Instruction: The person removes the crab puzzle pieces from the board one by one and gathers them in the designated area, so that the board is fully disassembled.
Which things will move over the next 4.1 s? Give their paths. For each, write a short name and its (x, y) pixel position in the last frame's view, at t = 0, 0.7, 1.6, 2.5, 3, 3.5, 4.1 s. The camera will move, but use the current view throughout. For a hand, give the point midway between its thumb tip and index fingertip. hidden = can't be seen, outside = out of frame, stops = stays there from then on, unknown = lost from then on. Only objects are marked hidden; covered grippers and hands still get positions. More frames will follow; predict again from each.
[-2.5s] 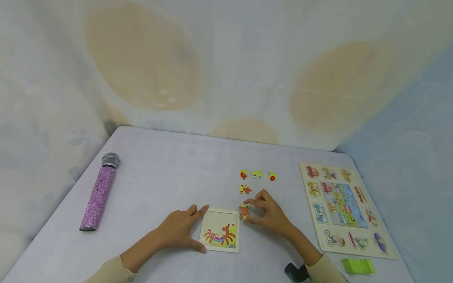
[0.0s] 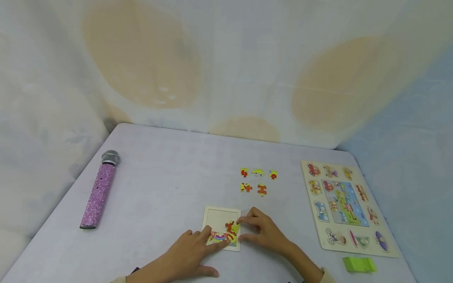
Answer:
yellow puzzle piece with orange tab: (231, 227) (231, 226) (229, 224) (228, 223) (246, 213) (269, 199) (276, 192)
left hand: (226, 259) (222, 248) (209, 225) stops
right hand: (237, 232) (232, 227) (233, 225) (232, 224) (250, 214) (275, 200) (280, 192)

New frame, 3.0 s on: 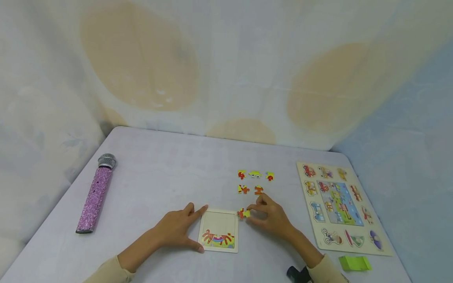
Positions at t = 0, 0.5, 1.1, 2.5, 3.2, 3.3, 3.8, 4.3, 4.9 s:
yellow puzzle piece with orange tab: (244, 214) (267, 200) (273, 193) stops
left hand: (207, 228) (207, 228) (207, 228) (219, 268) (219, 266) (219, 266) (219, 267) (219, 266) (205, 252)
right hand: (248, 215) (272, 201) (277, 194) (211, 233) (213, 232) (212, 231) (211, 233) (210, 232) (208, 237)

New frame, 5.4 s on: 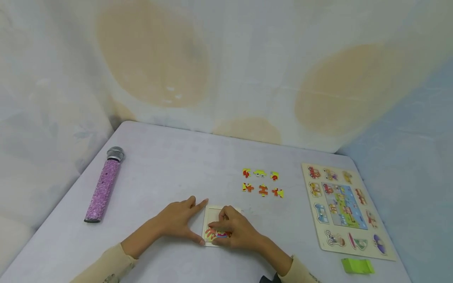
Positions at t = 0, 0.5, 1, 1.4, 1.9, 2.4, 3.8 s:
corner puzzle piece with red crab legs: (212, 233) (211, 232) (238, 207) (247, 200) stops
left hand: (207, 221) (207, 224) (208, 225) (208, 225) (208, 224) (217, 238) (219, 240)
right hand: (211, 235) (213, 232) (239, 210) (249, 200) (236, 217) (234, 237) (234, 237)

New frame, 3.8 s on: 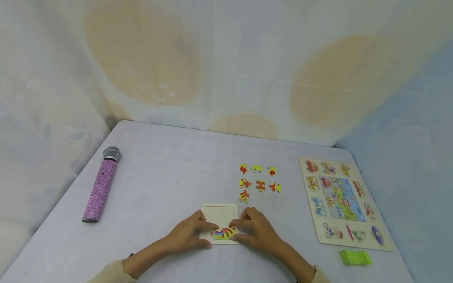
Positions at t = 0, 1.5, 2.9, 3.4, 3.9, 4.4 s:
rainbow-striped puzzle piece: (219, 233) (216, 232) (232, 220) (259, 201) (261, 199) (262, 198)
left hand: (217, 237) (212, 230) (205, 223) stops
right hand: (231, 233) (229, 232) (236, 219) (263, 202) (258, 204) (233, 234)

